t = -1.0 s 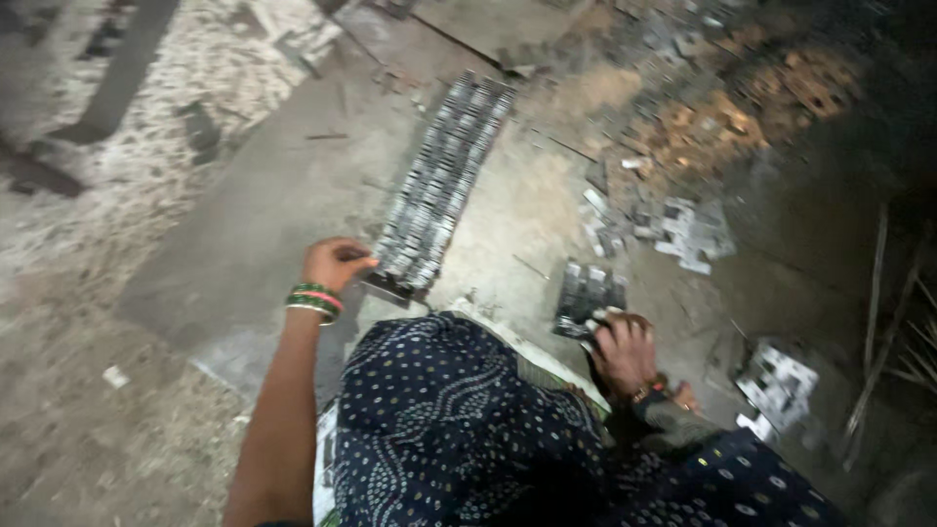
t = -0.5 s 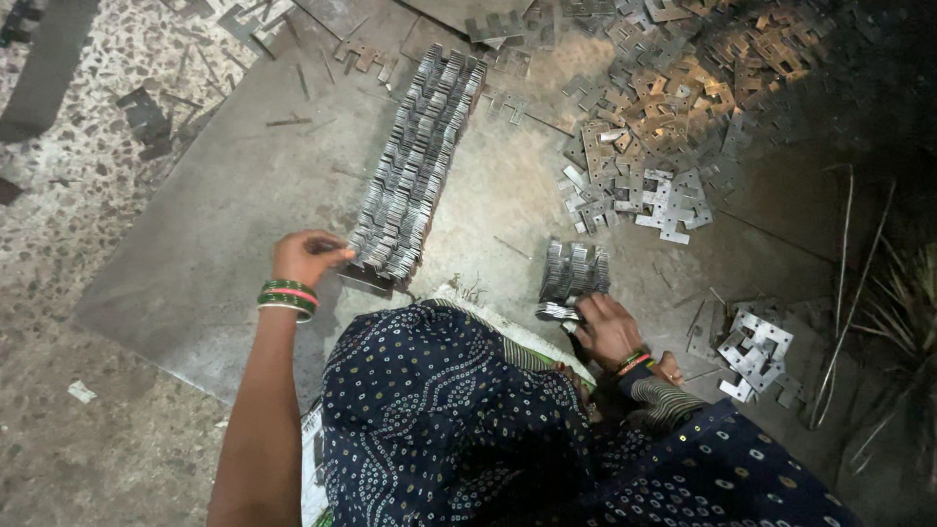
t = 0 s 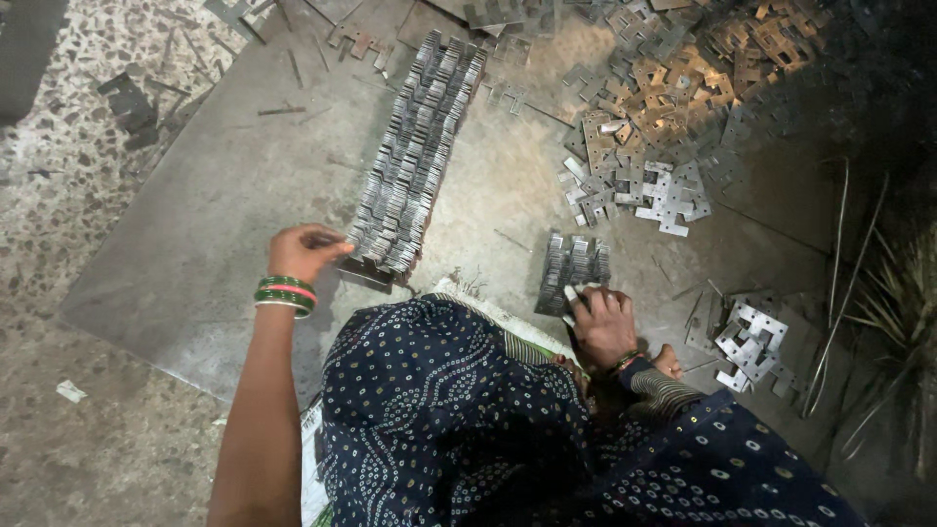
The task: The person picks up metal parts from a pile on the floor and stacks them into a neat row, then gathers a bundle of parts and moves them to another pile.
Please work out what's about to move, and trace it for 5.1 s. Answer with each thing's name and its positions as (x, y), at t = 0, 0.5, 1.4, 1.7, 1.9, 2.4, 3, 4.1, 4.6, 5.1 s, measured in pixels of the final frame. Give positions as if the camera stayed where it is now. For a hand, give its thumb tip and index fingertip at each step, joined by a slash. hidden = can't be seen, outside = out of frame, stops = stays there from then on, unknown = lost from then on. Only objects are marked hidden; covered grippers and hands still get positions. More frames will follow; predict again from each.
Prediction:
small bunch of notched metal plates: (568, 305) (516, 296) (388, 273) (388, 268) (391, 267) (395, 266) (394, 260) hidden hidden hidden
left hand: (350, 249)/(342, 239) (353, 255)/(343, 246) (361, 239)/(365, 235) (365, 243)/(371, 236) (372, 242)/(370, 237) (368, 242)/(362, 229) (373, 243)/(367, 224) (818, 472)/(792, 380) outside unknown
right hand: (575, 323)/(572, 294) (527, 303)/(534, 275) (413, 285)/(403, 274) (413, 292)/(406, 282) (411, 292)/(404, 281) (418, 293)/(410, 277) (416, 291)/(413, 283) (596, 93)/(593, 60) (660, 130)/(662, 83) (730, 306)/(739, 279)

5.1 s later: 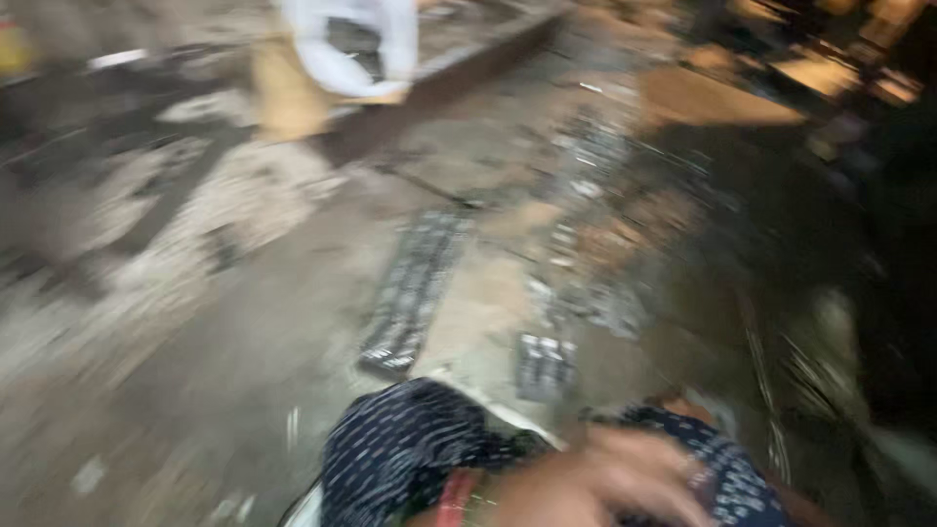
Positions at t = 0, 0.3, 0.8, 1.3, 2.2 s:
pair of long thin metal strips: (761, 381) (761, 381) (761, 381) (863, 405) (811, 262)
right hand: (661, 406)/(663, 385) (776, 509)/(798, 494) outside outside (785, 351)/(822, 355)

